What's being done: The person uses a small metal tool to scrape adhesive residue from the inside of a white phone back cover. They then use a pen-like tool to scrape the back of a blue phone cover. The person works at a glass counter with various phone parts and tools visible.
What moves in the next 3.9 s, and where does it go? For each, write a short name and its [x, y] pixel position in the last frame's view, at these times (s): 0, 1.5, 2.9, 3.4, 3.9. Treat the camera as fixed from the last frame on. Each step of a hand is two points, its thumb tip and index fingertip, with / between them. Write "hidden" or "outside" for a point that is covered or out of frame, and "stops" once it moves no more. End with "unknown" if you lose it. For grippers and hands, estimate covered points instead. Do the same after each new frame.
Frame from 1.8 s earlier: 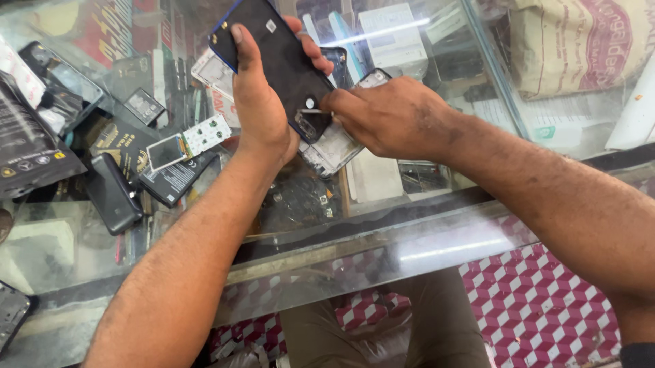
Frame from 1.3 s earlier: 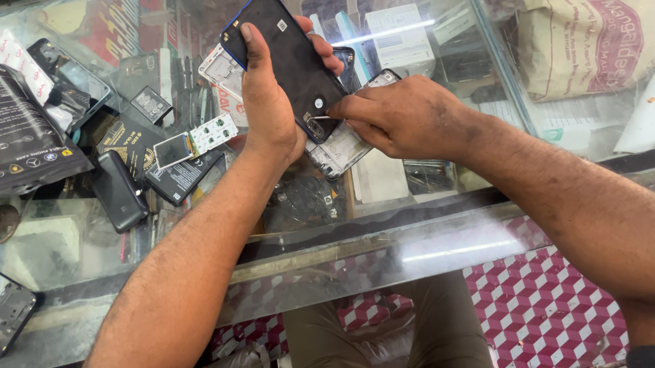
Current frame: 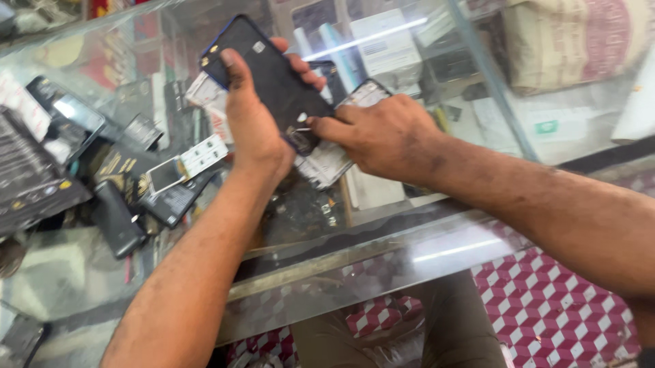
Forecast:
blue and black phone back cover: [271, 86] [368, 74] [362, 123] [358, 135] [344, 128]
black and white precision screwdriver: [305, 129] [448, 53] hidden [389, 63] [373, 60]
left hand: [218, 57]/[278, 48] [326, 60]/[344, 66] [342, 109]/[325, 102] [368, 106]/[338, 105] [346, 94]/[326, 96]
right hand: [344, 144]/[312, 122] [416, 30]/[417, 38] unknown

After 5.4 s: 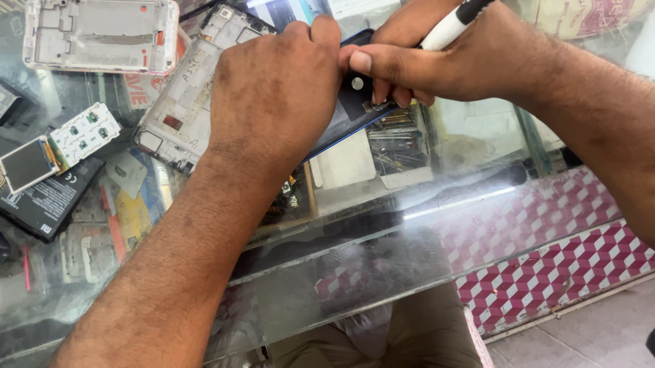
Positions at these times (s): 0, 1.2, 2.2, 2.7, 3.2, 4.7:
black and white precision screwdriver: [442, 34] [446, 65] [423, 88] [452, 56] [443, 70] [434, 100]
left hand: [337, 50]/[313, 54] [350, 52]/[315, 52] [341, 57]/[322, 52] [343, 47]/[322, 48] [336, 51]/[317, 49] [330, 51]/[314, 46]
right hand: [359, 64]/[373, 81] [365, 82]/[398, 81] [353, 71]/[392, 74] [370, 62]/[430, 74] [363, 77]/[419, 79] [365, 72]/[404, 83]

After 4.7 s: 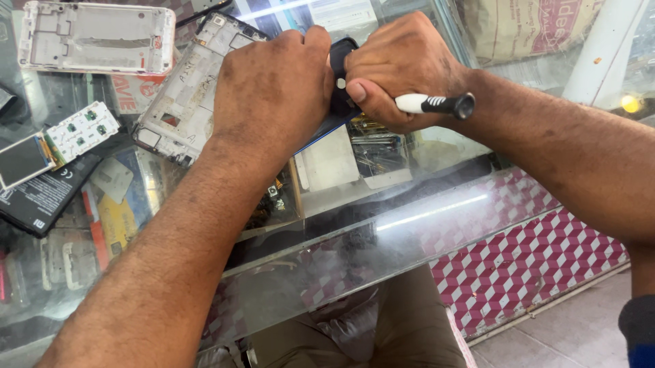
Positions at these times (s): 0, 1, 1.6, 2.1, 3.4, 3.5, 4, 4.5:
blue and black phone back cover: [333, 114] [328, 113] [310, 90] [324, 52] [322, 95] [321, 97] [311, 143] [309, 146]
black and white precision screwdriver: [414, 103] [399, 38] [414, 15] [426, 12] [412, 8] [417, 4] [399, 36] [390, 45]
left hand: [322, 63]/[307, 59] [321, 61]/[299, 69] [297, 35]/[277, 53] outside/[292, 13] [300, 14]/[292, 13] [299, 17]/[292, 11] [325, 61]/[317, 55] [324, 76]/[300, 60]
right hand: [354, 79]/[388, 89] [347, 49]/[358, 26] [365, 3]/outside outside [362, 4]/outside [359, 11]/outside [354, 75]/[353, 73] [350, 92]/[351, 83]

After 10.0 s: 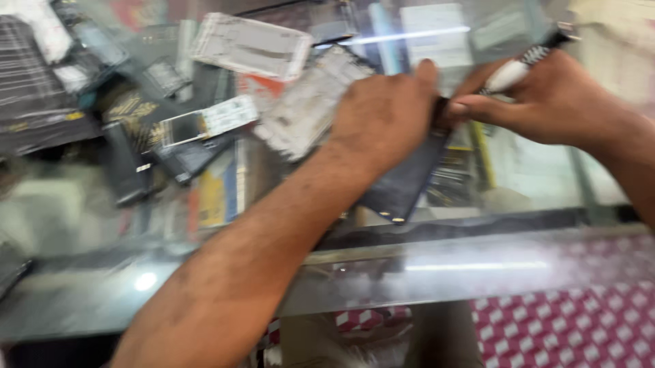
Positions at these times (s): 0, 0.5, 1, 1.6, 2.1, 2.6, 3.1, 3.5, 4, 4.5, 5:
blue and black phone back cover: [409, 167] [411, 163] [410, 150] [409, 148] [409, 149] [408, 147] [407, 145] [408, 144] [409, 145] [405, 151] [395, 163]
black and white precision screwdriver: [506, 75] [510, 75] [499, 68] [491, 69] [490, 70] [492, 68] [493, 65] [494, 70] [495, 77] [496, 85] [489, 97]
left hand: [427, 93]/[416, 85] [436, 96]/[420, 83] [437, 92]/[417, 81] [436, 92]/[414, 82] [436, 93]/[413, 83] [437, 93]/[415, 80] [437, 91]/[414, 80] [439, 91]/[416, 80] [438, 92]/[417, 79] [435, 94]/[411, 82] [428, 97]/[402, 90]
right hand: [462, 110]/[459, 109] [462, 107]/[456, 111] [455, 100]/[451, 102] [453, 104]/[447, 106] [450, 105]/[447, 105] [455, 100]/[449, 103] [451, 98]/[450, 102] [454, 105]/[450, 105] [449, 111]/[448, 108] [456, 116]/[464, 113] [448, 135]/[442, 123]

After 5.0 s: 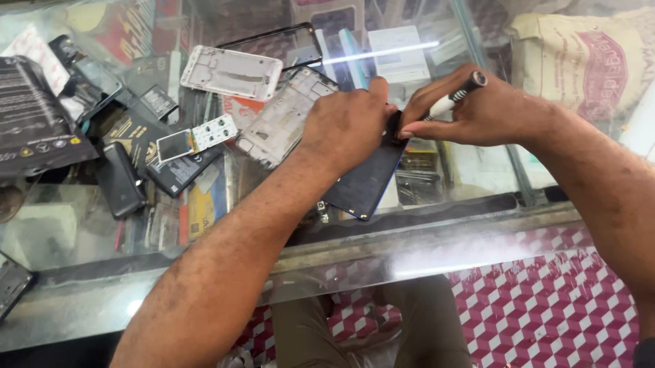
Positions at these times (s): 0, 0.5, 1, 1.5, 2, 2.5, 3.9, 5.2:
blue and black phone back cover: [370, 167] [371, 164] [365, 162] [365, 164] [366, 162] [364, 162] [367, 166] [350, 165]
left hand: [394, 108]/[372, 103] [392, 108]/[373, 104] [389, 106]/[369, 102] [389, 109]/[370, 102] [391, 107]/[373, 100] [389, 109]/[372, 103] [393, 110]/[374, 103] [380, 111]/[364, 106]

